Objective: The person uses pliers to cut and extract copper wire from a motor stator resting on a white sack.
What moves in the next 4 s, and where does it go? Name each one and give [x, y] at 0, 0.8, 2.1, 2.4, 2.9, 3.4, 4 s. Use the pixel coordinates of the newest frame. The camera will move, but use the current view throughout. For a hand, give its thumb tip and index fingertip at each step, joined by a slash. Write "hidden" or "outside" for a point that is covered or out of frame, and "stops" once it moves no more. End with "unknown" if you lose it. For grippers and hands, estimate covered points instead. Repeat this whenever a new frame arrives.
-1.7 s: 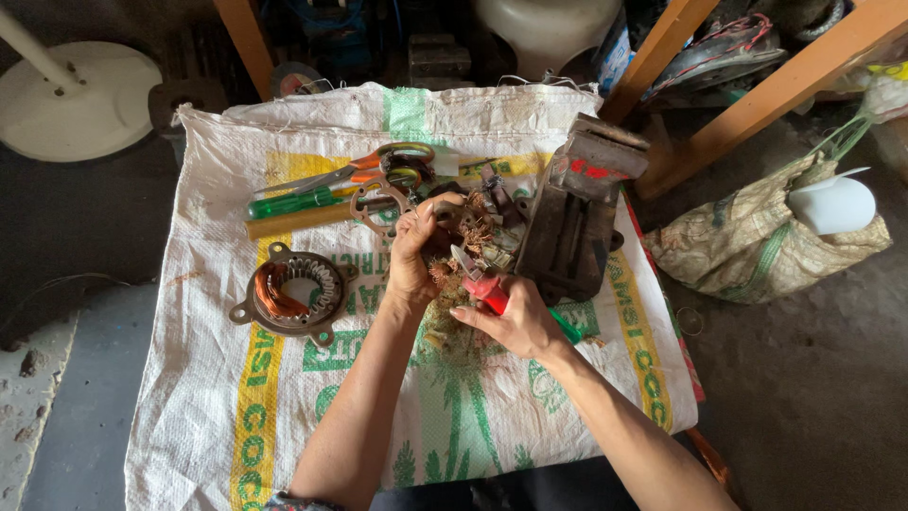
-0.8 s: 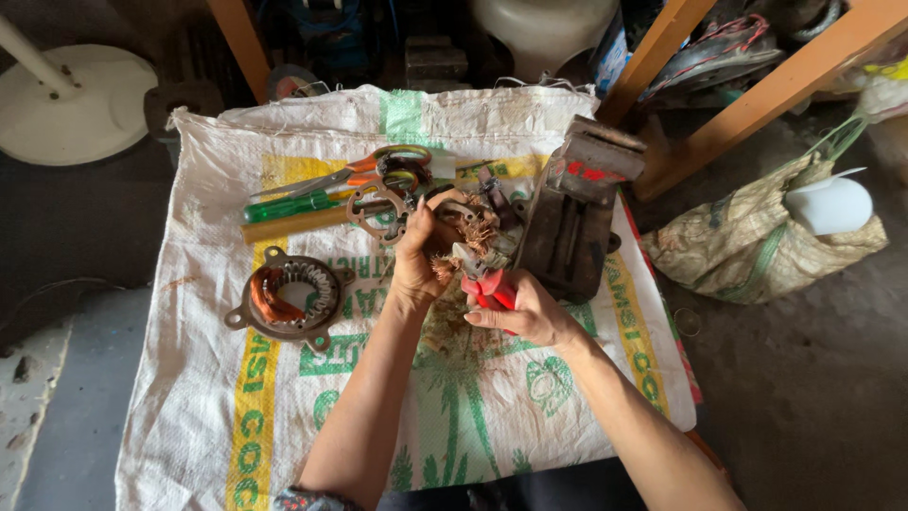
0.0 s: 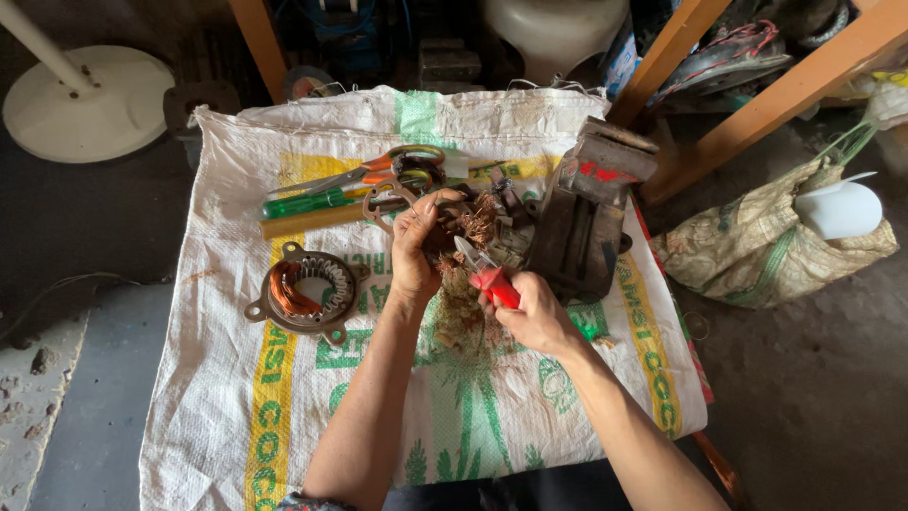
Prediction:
red-handled cutting pliers: [491, 278] [493, 278] [508, 275] [497, 282] [517, 308] hidden hidden
motor stator with cut copper windings: [451, 236] [455, 234] [470, 230] [453, 232] [454, 231] [464, 236] [476, 254]
left hand: [431, 209]/[454, 197] [435, 211]/[456, 197] [443, 202]/[475, 190] [434, 207]/[453, 206] [451, 211]/[455, 215] [490, 230]/[483, 218] [475, 226]/[471, 219]
right hand: [502, 308]/[478, 287] [494, 302]/[501, 270] [496, 299]/[486, 288] [498, 309]/[477, 286] [516, 311]/[523, 323] [498, 293]/[509, 280] [503, 293]/[517, 277]

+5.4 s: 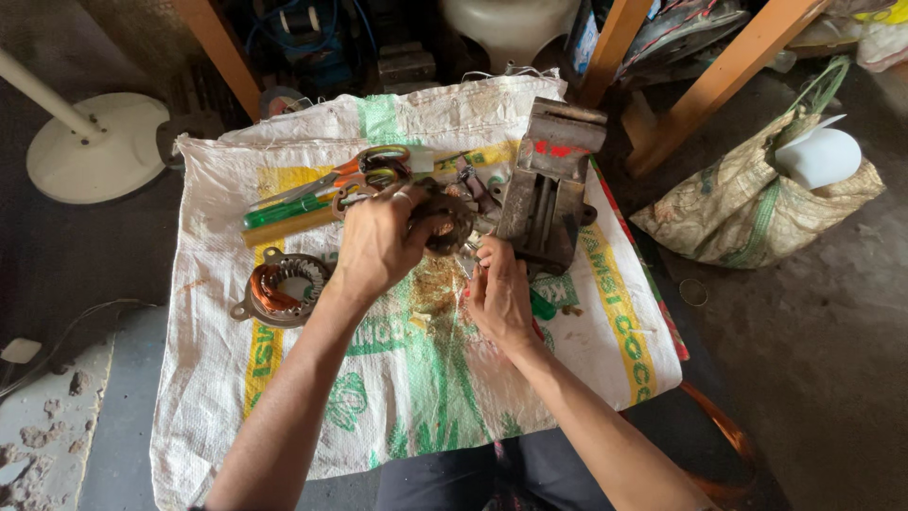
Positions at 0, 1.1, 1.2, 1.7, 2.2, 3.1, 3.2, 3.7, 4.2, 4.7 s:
motor stator with cut copper windings: [441, 224] [416, 255] [418, 253] [419, 255] [418, 257] [420, 261] stops
left hand: [442, 216]/[431, 198] [428, 241]/[417, 233] [423, 239]/[425, 229] [399, 228]/[400, 254] [397, 240]/[409, 245] [402, 237]/[407, 255] [403, 234]/[402, 257] [410, 235]/[406, 264] [423, 247]/[419, 265] [425, 247]/[425, 255]
right hand: [481, 269]/[483, 242] [487, 262]/[483, 249] [476, 292]/[487, 265] [459, 318]/[485, 298] [467, 321]/[484, 303] [477, 314]/[475, 320] [477, 313]/[474, 314] [491, 313]/[478, 318] [486, 296]/[483, 298] [483, 298]/[474, 301]

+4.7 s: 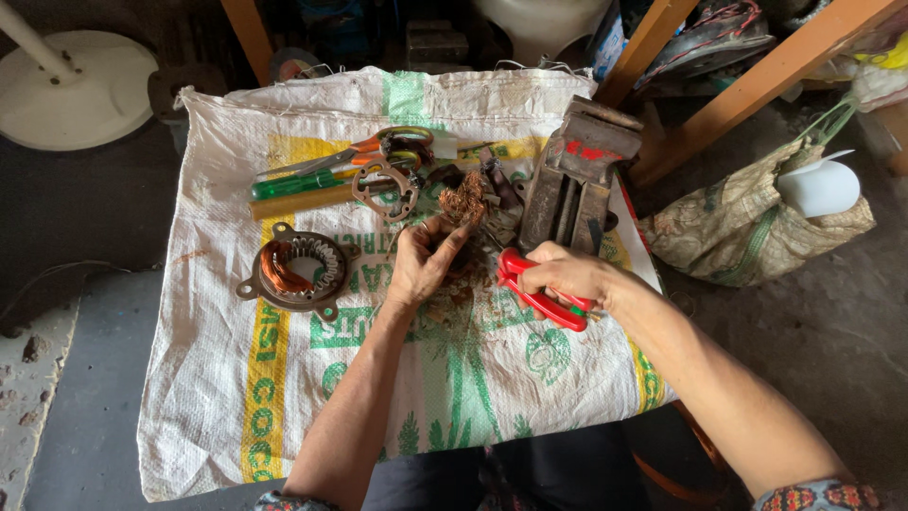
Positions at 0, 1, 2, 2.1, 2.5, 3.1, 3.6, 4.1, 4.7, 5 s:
red-handled cutting pliers: [522, 275] [505, 292] [501, 270] [501, 270] [498, 271] [497, 271] [496, 271] [503, 274] [514, 271] [501, 276]
left hand: [464, 232]/[461, 240] [472, 230]/[465, 215] [421, 203]/[429, 227] [422, 202]/[435, 214] [435, 208]/[438, 216] [456, 217]/[450, 221] [454, 217]/[446, 230] [470, 226]/[452, 221] [431, 216]/[435, 224] [438, 217]/[440, 231]
right hand: [521, 291]/[507, 292] [505, 322]/[512, 318] [529, 317]/[527, 285] [530, 317]/[527, 292] [527, 321]/[527, 287] [534, 319]/[524, 300] [538, 306]/[526, 313] [530, 303]/[533, 299] [544, 310]/[538, 288] [531, 315]/[528, 294]

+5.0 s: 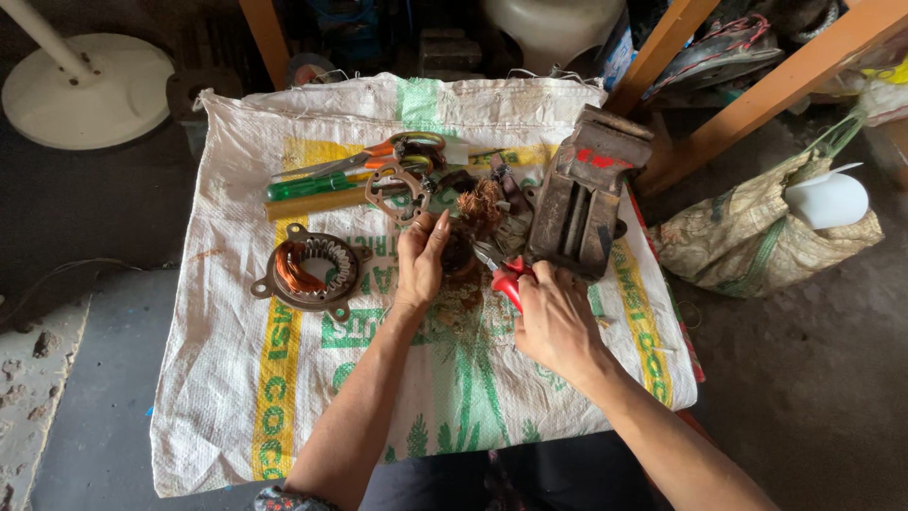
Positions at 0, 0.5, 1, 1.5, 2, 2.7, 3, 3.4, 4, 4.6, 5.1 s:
left hand: [446, 220]/[447, 234] [456, 221]/[450, 225] [461, 224]/[455, 227] [474, 225]/[457, 232] [482, 229]/[463, 235] [425, 209]/[434, 235] [433, 213]/[436, 235] [441, 215]/[432, 241] [444, 216]/[436, 240] [450, 217]/[438, 244] [471, 229]/[453, 239]
right hand: [536, 318]/[533, 297] [532, 323]/[531, 296] [527, 315]/[524, 292] [519, 310]/[514, 306] [534, 307]/[545, 307] [537, 313]/[539, 299] [536, 314]/[532, 282] [531, 318]/[534, 289] [533, 320]/[531, 285] [545, 293]/[540, 279] [543, 307]/[541, 303]

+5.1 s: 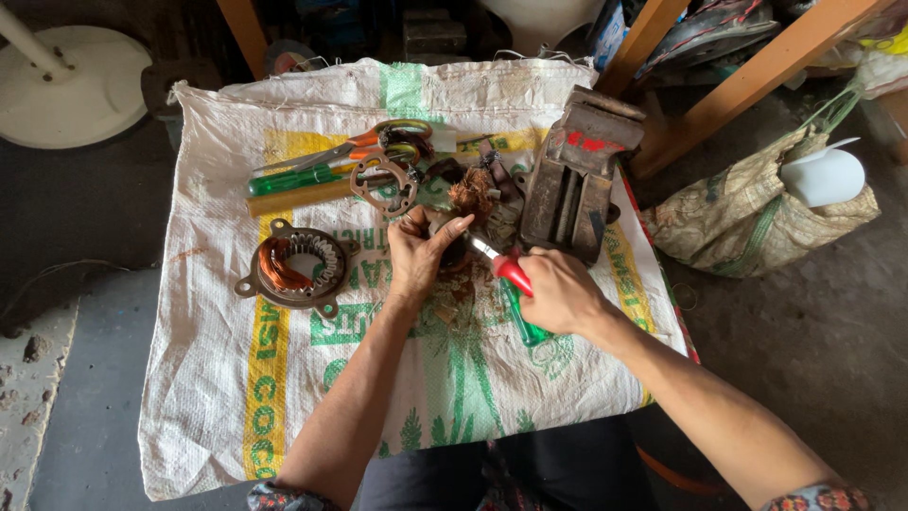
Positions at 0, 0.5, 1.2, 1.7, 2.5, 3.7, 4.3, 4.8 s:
red-handled cutting pliers: [508, 268] [502, 273] [508, 263] [504, 251] [496, 289] [499, 296] [474, 295] [479, 287]
left hand: [465, 219]/[447, 230] [431, 203]/[425, 227] [418, 198]/[421, 217] [417, 200]/[425, 211] [430, 201]/[424, 229] [411, 197]/[420, 222] [412, 196]/[435, 219] [426, 200]/[425, 227]
right hand: [541, 297]/[539, 293] [525, 307]/[521, 302] [539, 297]/[531, 254] [533, 268]/[523, 244] [522, 328]/[525, 317] [552, 333]/[514, 328] [523, 331]/[478, 328] [511, 316]/[497, 314]

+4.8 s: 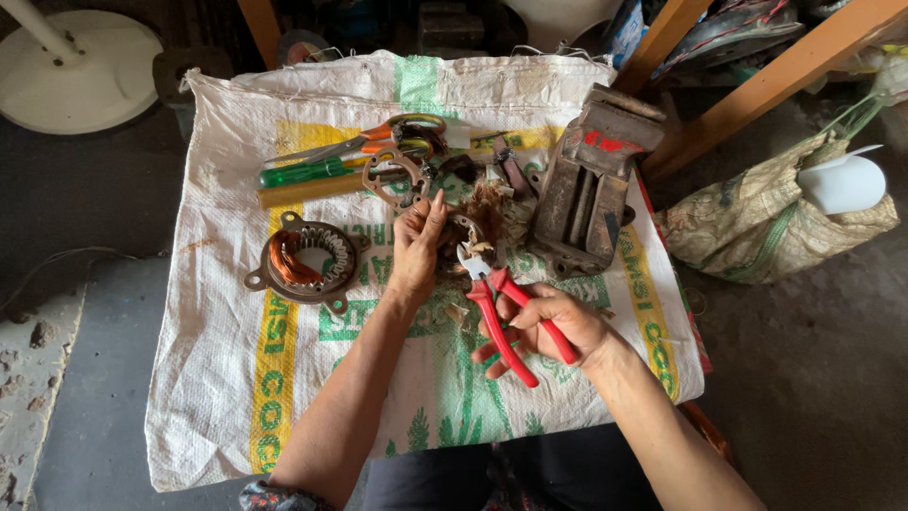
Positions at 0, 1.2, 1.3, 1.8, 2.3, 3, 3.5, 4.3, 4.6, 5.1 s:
red-handled cutting pliers: [491, 290] [467, 332] [468, 326] [510, 272] [503, 264] [522, 266] [514, 257] [497, 263] [508, 241] [522, 259]
left hand: [439, 199]/[436, 226] [442, 226]/[460, 221] [440, 225]/[457, 222] [450, 193]/[440, 213] [445, 200]/[444, 223] [442, 196]/[435, 225] [442, 195]/[445, 218] [419, 193]/[438, 207] [420, 192]/[430, 221] [427, 207]/[426, 223]
right hand: [523, 320]/[508, 317] [507, 337]/[464, 390] [510, 331]/[466, 381] [515, 303]/[540, 298] [532, 302]/[510, 294] [553, 310]/[549, 279] [546, 287]/[542, 263] [487, 296]/[500, 292] [538, 274]/[501, 265] [535, 301]/[546, 299]

